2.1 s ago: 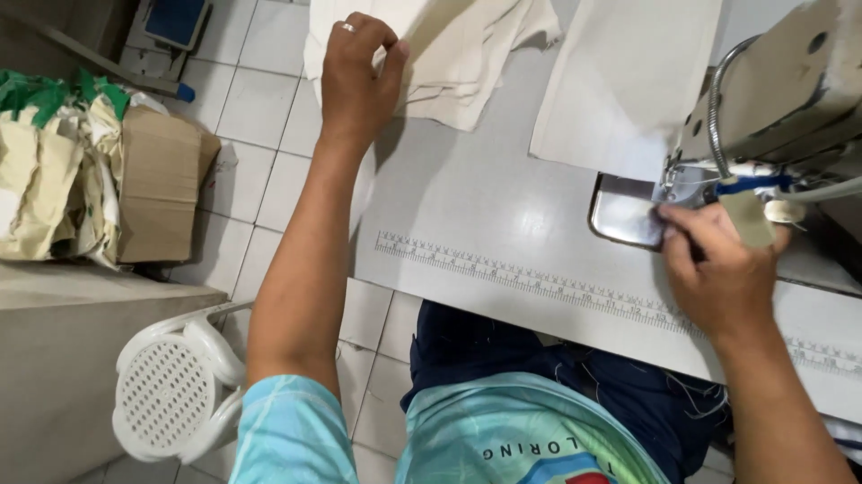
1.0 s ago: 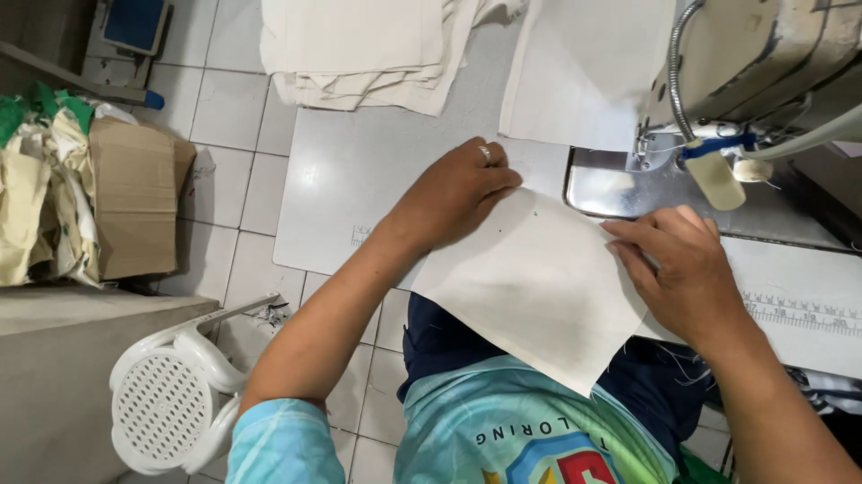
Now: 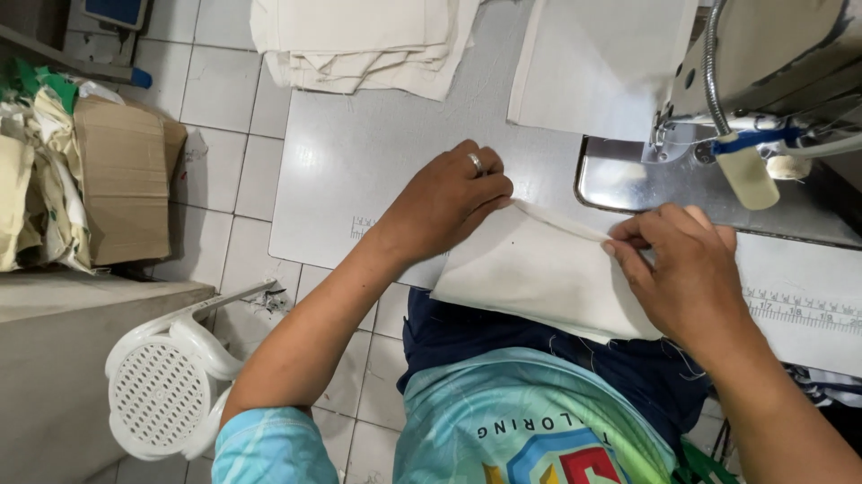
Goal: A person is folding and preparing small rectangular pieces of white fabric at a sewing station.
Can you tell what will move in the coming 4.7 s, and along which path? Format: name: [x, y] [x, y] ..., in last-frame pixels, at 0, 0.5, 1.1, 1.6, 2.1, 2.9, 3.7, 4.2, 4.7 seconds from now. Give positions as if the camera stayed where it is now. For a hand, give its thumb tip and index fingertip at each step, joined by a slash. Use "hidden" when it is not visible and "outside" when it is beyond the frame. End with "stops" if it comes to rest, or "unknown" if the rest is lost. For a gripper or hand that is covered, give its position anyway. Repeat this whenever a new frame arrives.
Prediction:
white rectangular fabric piece: [541, 273] [533, 283] [565, 247] [584, 218] [584, 205] [585, 208] [588, 155] [592, 102] [612, 51]
left hand: [507, 196]/[499, 199] [485, 176]/[489, 196] [628, 252]/[644, 186] [645, 227]/[660, 158] [642, 204]/[650, 165] [629, 209]/[649, 182] [605, 257]/[630, 242] [594, 214]/[631, 204] [648, 248]/[663, 210]
right hand: [611, 247]/[618, 243] [639, 268]/[608, 254] [672, 212]/[652, 175] [692, 173]/[671, 149] [614, 291]/[637, 262] [635, 303]/[642, 277] [653, 292]/[624, 270] [668, 248]/[634, 222] [694, 193]/[652, 164]

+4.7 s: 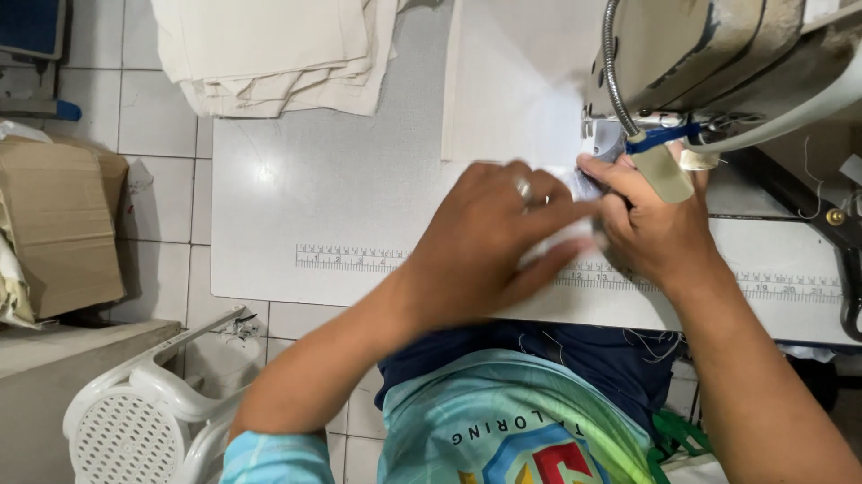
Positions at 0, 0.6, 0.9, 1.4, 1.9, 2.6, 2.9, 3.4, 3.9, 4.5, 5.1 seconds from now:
white rectangular fabric piece: [516, 65] [511, 88] stops
white rectangular fabric piece: hidden hidden hidden hidden outside outside [407, 144] [495, 303] [488, 284] [489, 285] [495, 289]
left hand: [581, 255]/[590, 216] [823, 282]/[861, 242] [682, 358]/[762, 309] [432, 266]/[453, 213] [337, 41]/[313, 23] [274, 16]/[274, 39] [471, 221]/[469, 207] [486, 243]/[498, 187] [438, 200]/[451, 201] [412, 189]/[426, 210] [463, 222]/[440, 221]
right hand: [626, 188]/[584, 163] [617, 185]/[587, 153] [611, 182]/[583, 152] [619, 186]/[585, 156] [614, 185]/[588, 158] [609, 189]/[587, 159] [539, 208]/[528, 195] [546, 248]/[544, 230] [580, 256]/[558, 242] [582, 257]/[570, 251] [557, 257]/[578, 259]

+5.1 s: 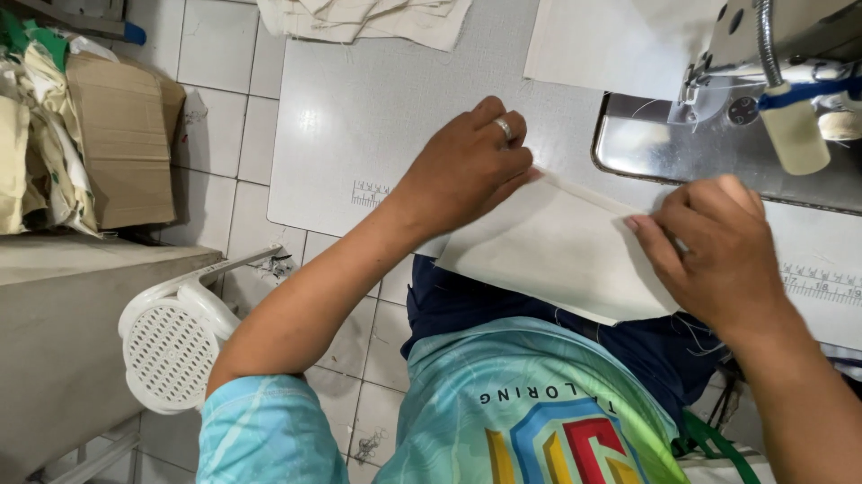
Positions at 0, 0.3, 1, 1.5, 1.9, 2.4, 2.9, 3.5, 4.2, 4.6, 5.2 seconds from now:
white rectangular fabric piece: [555, 253] [553, 255] [553, 252] [588, 226] [607, 196] [607, 170] [603, 166] [605, 165] [610, 110] [617, 64] [635, 15]
left hand: [535, 177]/[511, 173] [532, 170]/[518, 169] [508, 141]/[512, 162] [650, 235]/[657, 156] [658, 220]/[681, 136] [665, 193]/[683, 109] [662, 164]/[677, 124] [639, 214]/[667, 184] [621, 220]/[657, 204] [634, 165]/[667, 153] [656, 104]/[671, 82]
right hand: [627, 228]/[650, 233] [621, 217]/[636, 212] [655, 255]/[632, 236] [701, 214]/[687, 192] [727, 143]/[697, 108] [642, 223]/[669, 186] [650, 269]/[665, 243] [650, 284]/[643, 266] [681, 257]/[644, 233] [704, 212]/[657, 187] [729, 150]/[683, 120]

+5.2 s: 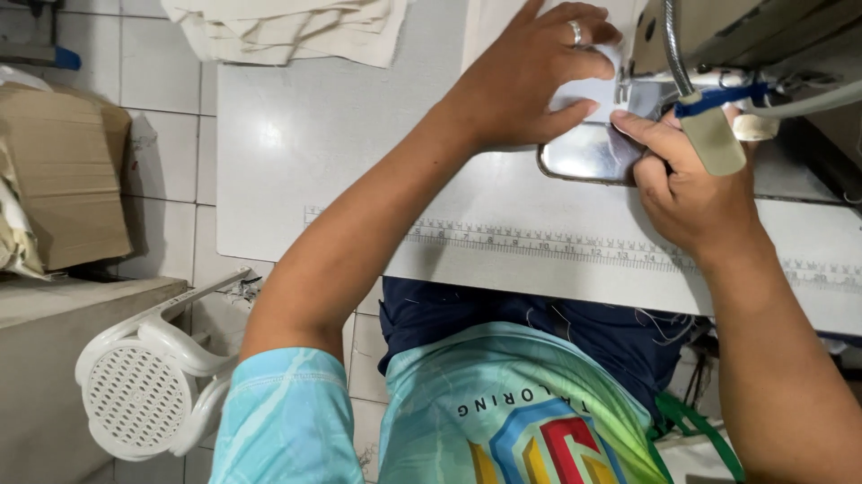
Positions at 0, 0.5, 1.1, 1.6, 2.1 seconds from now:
white rectangular fabric piece: [550, 34] [547, 0] stops
white rectangular fabric piece: hidden outside [446, 102] [483, 261] [495, 262]
left hand: [593, 109]/[605, 86] outside [528, 207]/[529, 191] [552, 252]/[572, 192] [439, 182]/[442, 190]
right hand: [667, 149]/[621, 122] [662, 148]/[627, 127] [534, 170]/[537, 158] [570, 241]/[582, 234] [591, 219]/[595, 214]

